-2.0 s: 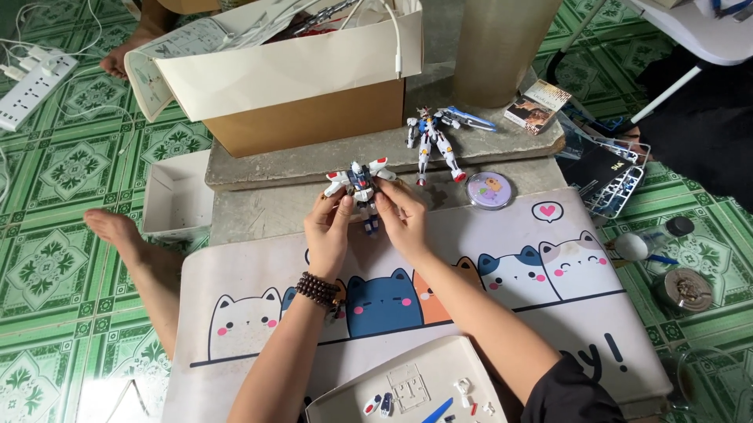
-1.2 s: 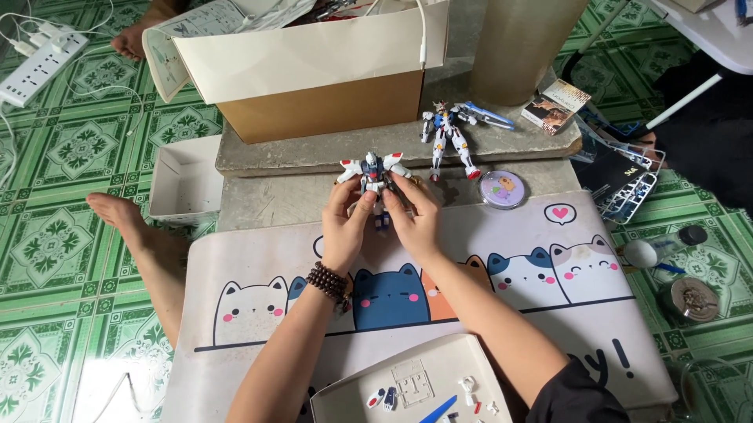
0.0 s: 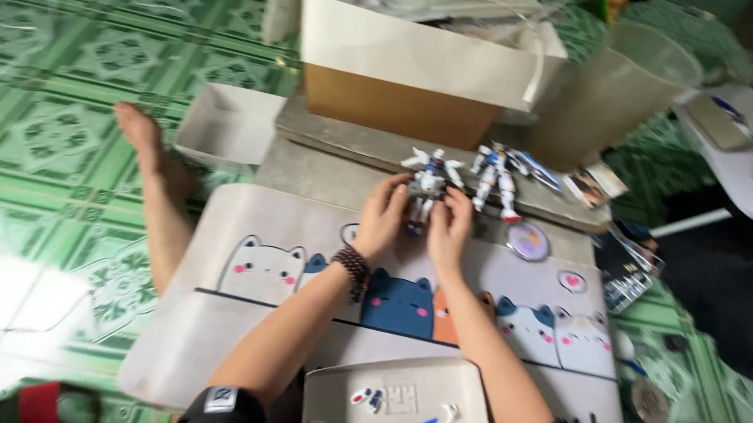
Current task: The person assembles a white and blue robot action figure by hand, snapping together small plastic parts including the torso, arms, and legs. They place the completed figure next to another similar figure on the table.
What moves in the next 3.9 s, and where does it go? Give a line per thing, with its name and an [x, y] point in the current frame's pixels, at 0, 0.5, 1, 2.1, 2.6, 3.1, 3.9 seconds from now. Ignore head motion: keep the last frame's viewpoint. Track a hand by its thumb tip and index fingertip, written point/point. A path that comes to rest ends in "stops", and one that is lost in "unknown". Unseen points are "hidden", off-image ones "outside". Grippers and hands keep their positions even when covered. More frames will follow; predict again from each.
left hand: [404, 189]/[410, 177] [419, 201]/[414, 169] [424, 211]/[420, 173] [418, 212]/[415, 175] [418, 211]/[414, 176] [417, 202]/[419, 173] [425, 208]/[422, 173]

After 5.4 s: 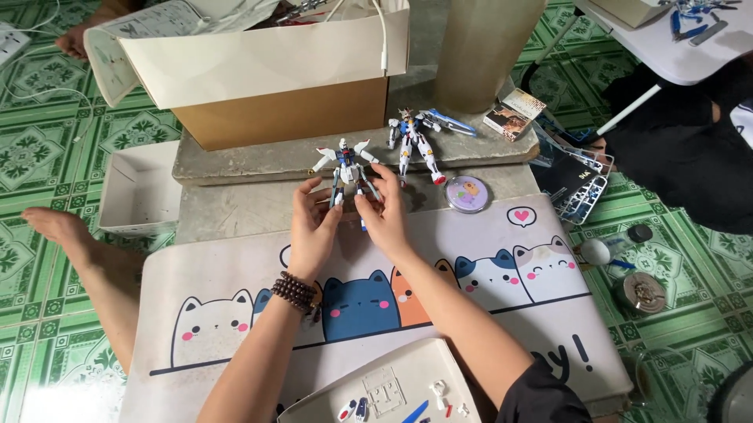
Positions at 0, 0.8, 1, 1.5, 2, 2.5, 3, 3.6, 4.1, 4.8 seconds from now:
left hand: [341, 208]/[320, 179] [336, 204]/[323, 177] [344, 204]/[330, 170] [331, 196]/[328, 172] [327, 198]/[328, 175] [319, 205]/[314, 187] [319, 199]/[316, 184] [310, 205]/[308, 184] [280, 205]/[288, 188] [296, 205]/[303, 189]
right hand: [359, 198]/[373, 166] [356, 204]/[358, 176] [352, 209]/[354, 178] [349, 209]/[359, 187] [361, 200]/[370, 180] [370, 202]/[372, 178] [367, 199]/[362, 177] [369, 202]/[356, 207] [421, 217]/[398, 247] [479, 285]/[461, 276]

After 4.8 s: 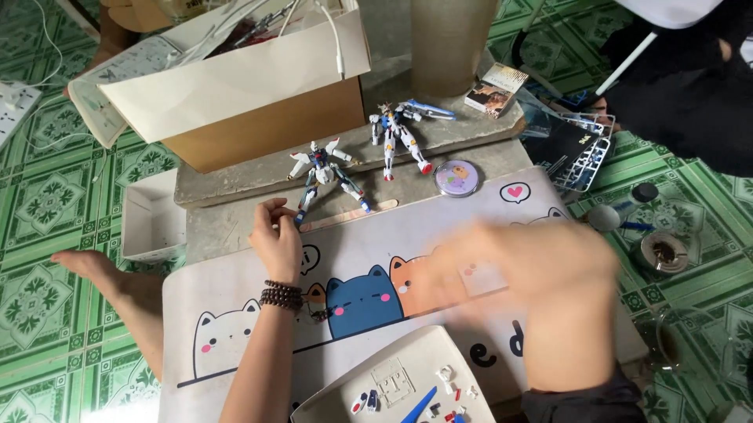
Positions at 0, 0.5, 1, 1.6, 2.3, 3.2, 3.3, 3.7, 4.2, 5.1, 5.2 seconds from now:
white and blue robot figure with blue shield: [394, 130] [408, 130] [402, 159] [408, 157] [399, 172] [389, 179] [392, 178] [389, 175] [385, 176] [398, 177] [396, 182]
left hand: [283, 218]/[287, 203] [378, 234]/[393, 207] [417, 223]/[400, 193] [411, 224]/[380, 180] [389, 219]/[382, 182] [379, 220]/[375, 188] [383, 226]/[375, 187] [378, 218]/[371, 182] [376, 217]/[368, 181] [381, 214]/[373, 184] [381, 215]/[376, 187]
right hand: [441, 274]/[425, 268] [416, 169]/[422, 152] [421, 199]/[420, 165] [422, 192]/[424, 174] [421, 194]/[422, 172] [422, 197]/[415, 180] [420, 195]/[415, 178] [415, 197]/[410, 179] [411, 198]/[408, 181] [420, 192]/[419, 177] [420, 194]/[418, 177]

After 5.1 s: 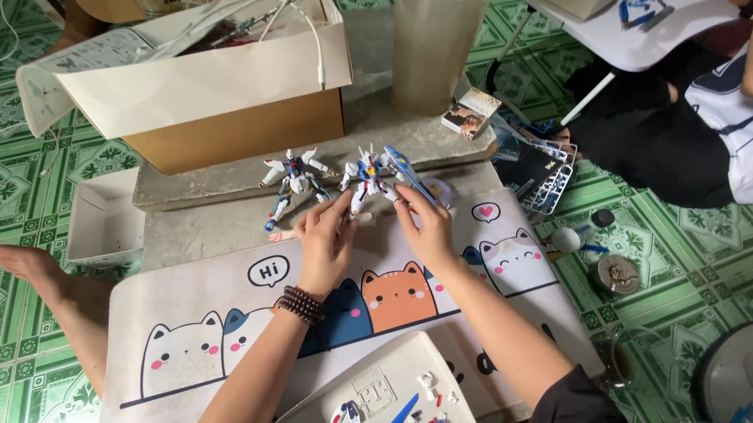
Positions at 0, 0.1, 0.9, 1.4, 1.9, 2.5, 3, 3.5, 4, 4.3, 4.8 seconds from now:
white and blue robot figure with blue shield: [373, 186] [371, 191] [372, 195] [373, 199] [375, 200] [370, 204] [373, 205] [367, 200] [371, 204] [372, 204] [386, 198]
left hand: [355, 222]/[348, 191] [355, 223]/[350, 195] [356, 231]/[350, 210] [351, 208]/[347, 207] [359, 213]/[365, 221] [365, 225]/[356, 206] [364, 224]/[359, 207] [358, 222]/[351, 199] [361, 226]/[351, 210] [363, 230]/[351, 211] [354, 244]/[348, 221]
right hand: [395, 202]/[394, 187] [394, 204]/[393, 187] [390, 217]/[384, 190] [363, 224]/[380, 193] [365, 222]/[385, 195] [383, 211]/[375, 199] [383, 209]/[373, 201] [384, 212]/[379, 195] [386, 213]/[378, 200] [386, 214]/[378, 200] [398, 208]/[394, 192]

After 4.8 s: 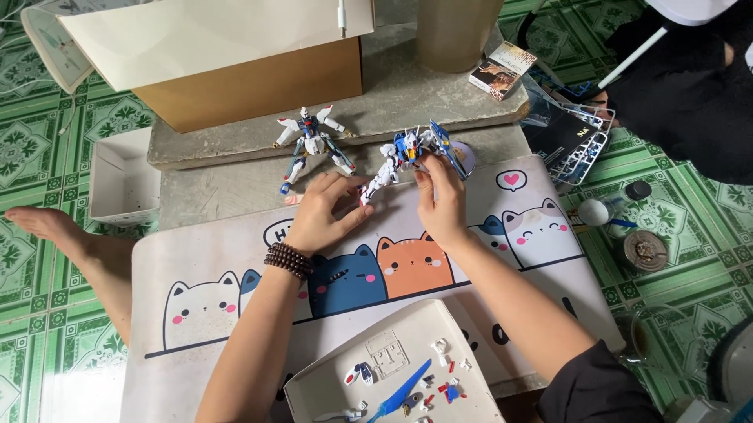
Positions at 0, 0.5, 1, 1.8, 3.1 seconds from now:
white and blue robot figure with blue shield: [406, 160] [409, 158] [396, 164] [392, 163] [384, 155]
right hand: [418, 171]/[415, 153] [416, 170]/[415, 154] [410, 177]/[403, 165] [412, 180]/[411, 163] [413, 186]/[413, 179]

